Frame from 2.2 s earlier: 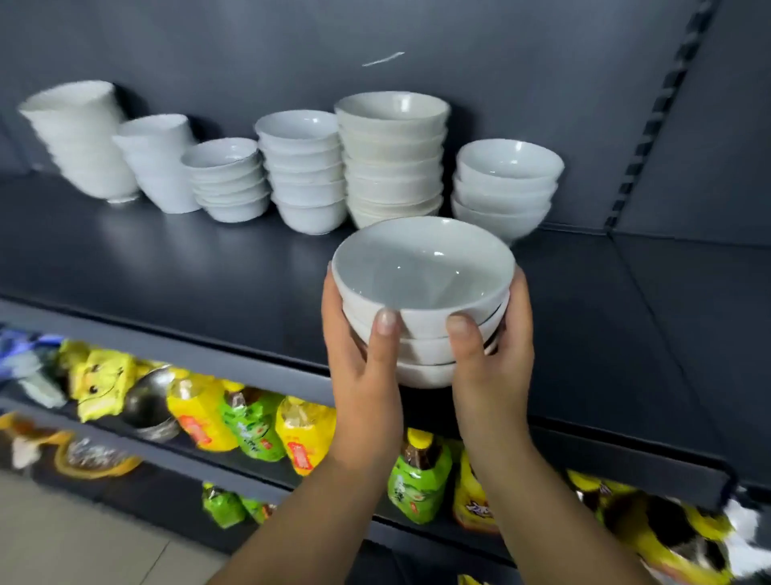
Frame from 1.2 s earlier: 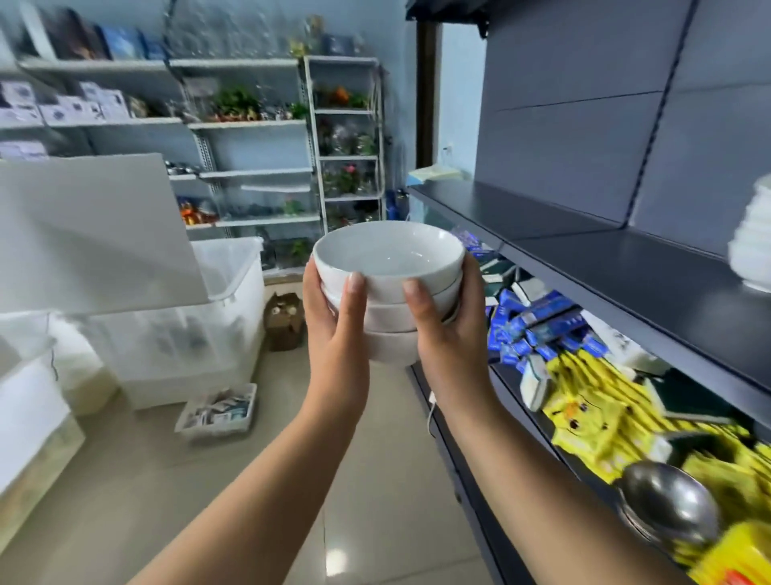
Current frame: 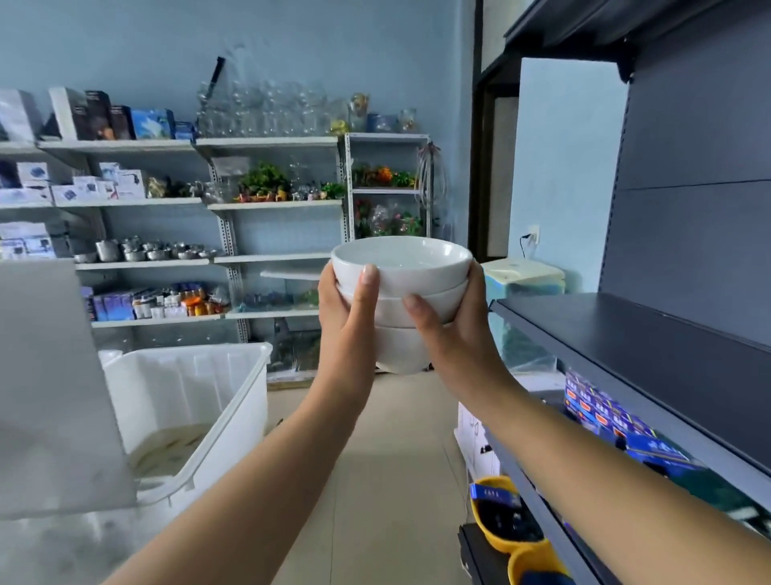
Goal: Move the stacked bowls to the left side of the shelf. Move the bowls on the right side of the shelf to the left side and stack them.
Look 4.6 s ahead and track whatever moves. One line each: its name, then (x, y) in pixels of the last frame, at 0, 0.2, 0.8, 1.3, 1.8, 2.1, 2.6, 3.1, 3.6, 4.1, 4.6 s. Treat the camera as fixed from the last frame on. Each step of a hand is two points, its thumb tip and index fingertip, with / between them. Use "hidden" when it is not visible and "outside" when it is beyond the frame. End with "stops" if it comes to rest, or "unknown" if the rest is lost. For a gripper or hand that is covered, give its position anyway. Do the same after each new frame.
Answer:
stack of three white bowls: (401, 302) (375, 254) (455, 238) (524, 231) (567, 246) (576, 263) (590, 271) stops
left hand: (372, 267)/(361, 246) (352, 231)/(351, 220) (442, 223)/(442, 217) (512, 215)/(516, 214) (548, 233)/(565, 228) (564, 251)/(579, 248) (573, 258)/(592, 256) (575, 259)/(594, 259) (575, 256)/(592, 258) (566, 268)/(576, 266) (470, 300)/(478, 309)
right hand: (404, 295)/(436, 246) (374, 248)/(407, 219) (454, 233)/(483, 217) (519, 226)/(552, 215) (558, 241)/(598, 236) (560, 253)/(611, 258) (575, 264)/(625, 268) (579, 270)/(625, 268) (580, 270)/(625, 267) (589, 281)/(607, 280) (471, 323)/(480, 334)

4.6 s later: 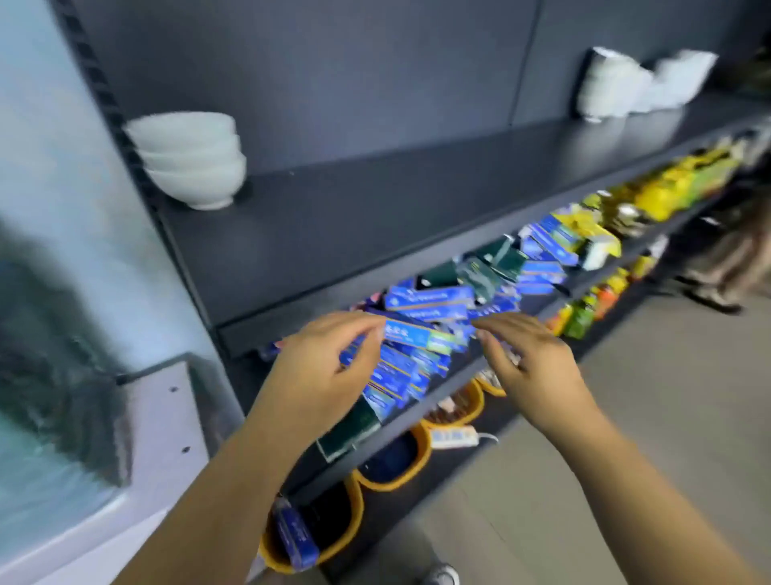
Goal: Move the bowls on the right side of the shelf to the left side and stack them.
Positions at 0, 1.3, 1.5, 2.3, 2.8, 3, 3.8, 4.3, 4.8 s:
left hand: (382, 329)/(390, 327) outside/(745, 550) outside/(763, 473) outside outside/(764, 283) (770, 244)/(755, 250) (760, 96)/(739, 104) (723, 80)/(716, 78) (693, 75)/(671, 74)
right hand: (478, 330)/(470, 330) outside outside outside outside outside (763, 99)/(756, 95) (731, 76)/(724, 72) (699, 65)/(684, 69)

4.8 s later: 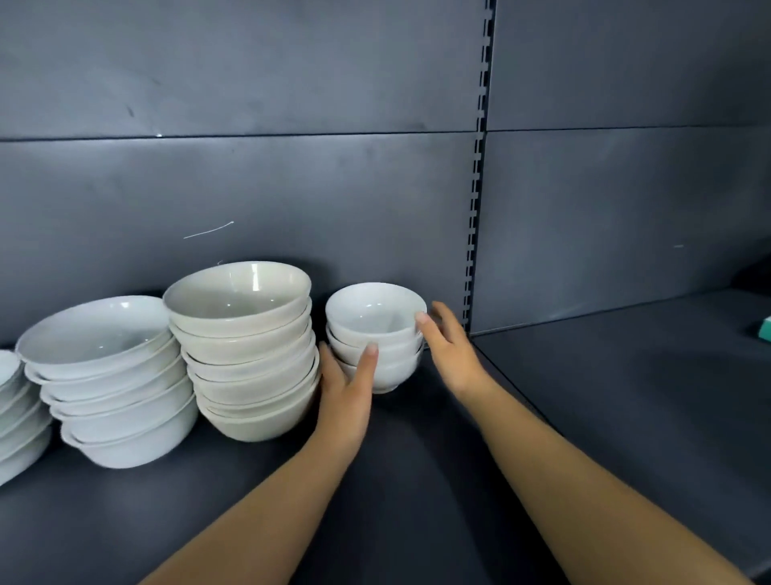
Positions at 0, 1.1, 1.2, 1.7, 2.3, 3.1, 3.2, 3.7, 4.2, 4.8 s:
stack of three white bowls: (376, 335) (440, 427) (427, 432) hidden hidden hidden hidden hidden hidden hidden
left hand: (375, 340)/(326, 324) (446, 423)/(364, 371) (425, 431)/(343, 382) unknown
right hand: (403, 309)/(421, 298) (483, 413)/(442, 354) (470, 422)/(431, 359) unknown

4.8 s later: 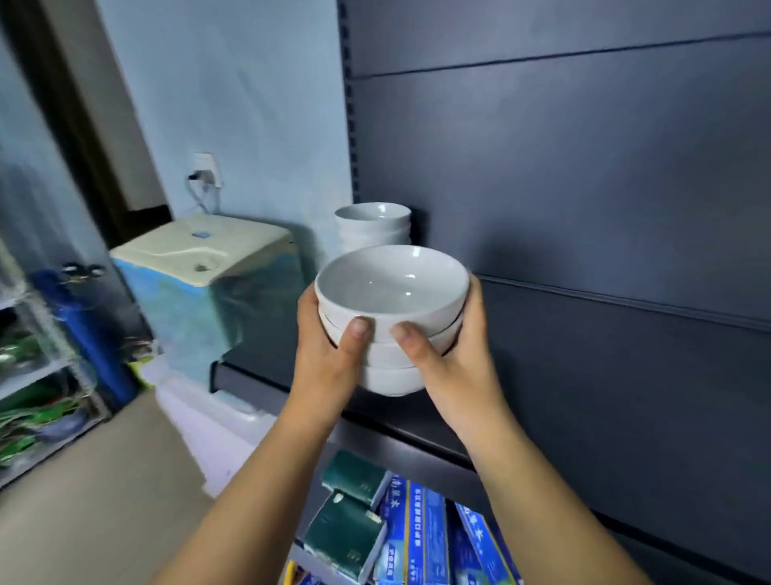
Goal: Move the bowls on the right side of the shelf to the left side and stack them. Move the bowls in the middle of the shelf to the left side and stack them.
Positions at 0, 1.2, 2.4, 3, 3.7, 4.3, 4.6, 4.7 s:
stack of three white bowls: (392, 317) (418, 267) (441, 242) (318, 293) hidden hidden hidden hidden
left hand: (369, 316)/(341, 272) (421, 316)/(422, 280) (434, 272)/(432, 262) (280, 572)/(317, 564) outside unknown
right hand: (386, 330)/(429, 264) (440, 315)/(465, 277) (456, 276)/(473, 267) outside unknown

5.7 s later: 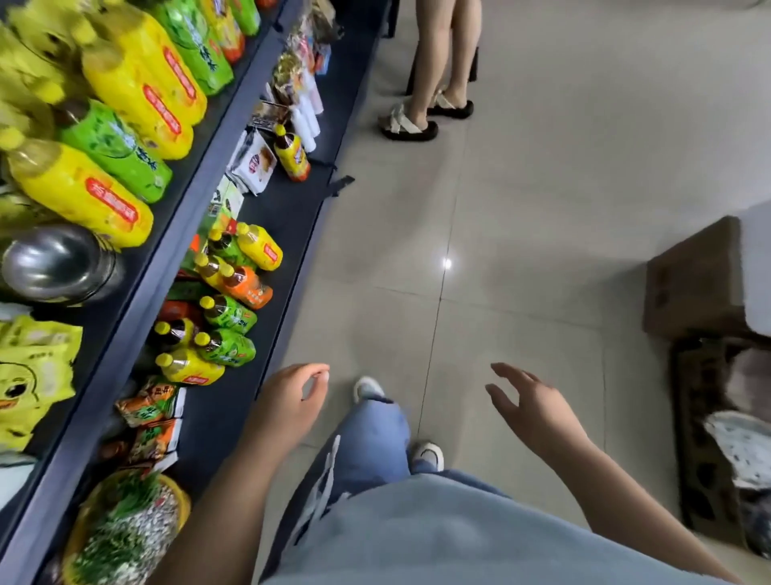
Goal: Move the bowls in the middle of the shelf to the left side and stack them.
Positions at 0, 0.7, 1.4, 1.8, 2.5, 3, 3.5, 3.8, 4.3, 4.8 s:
left hand: (327, 369)/(324, 366) (263, 51)/(267, 52) outside outside outside outside outside outside unknown
right hand: (487, 383)/(490, 359) (372, 30)/(367, 29) outside outside outside outside outside outside unknown

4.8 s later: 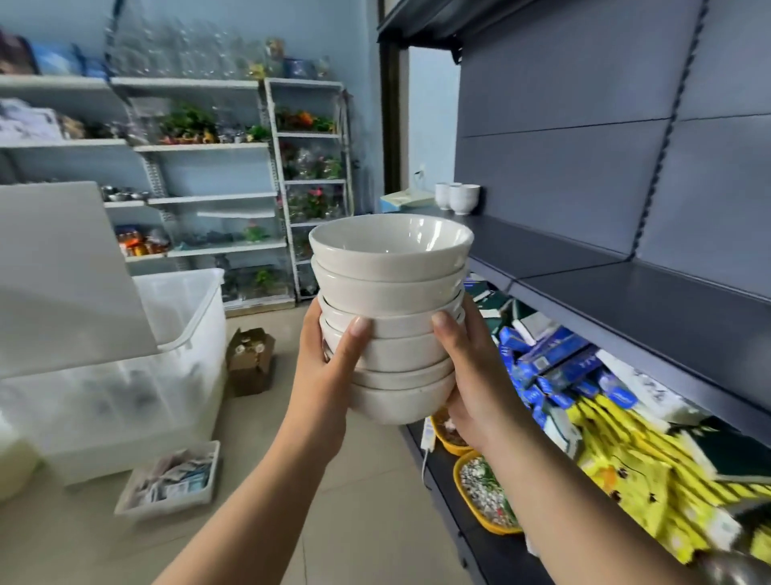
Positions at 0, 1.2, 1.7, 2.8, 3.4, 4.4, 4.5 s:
tall stack of cream bowls: (392, 317) (329, 188) (389, 182) (438, 192) (456, 196) (484, 194) (483, 193)
left hand: (380, 319)/(362, 281) (322, 182)/(319, 181) (384, 180)/(387, 179) (426, 192)/(445, 191) (438, 216)/(450, 208) (467, 214)/(473, 208) (466, 211)/(471, 206)
right hand: (426, 323)/(421, 281) (332, 182)/(339, 181) (390, 177)/(399, 175) (426, 192)/(453, 191) (445, 216)/(456, 205) (473, 213)/(486, 203) (472, 212)/(487, 203)

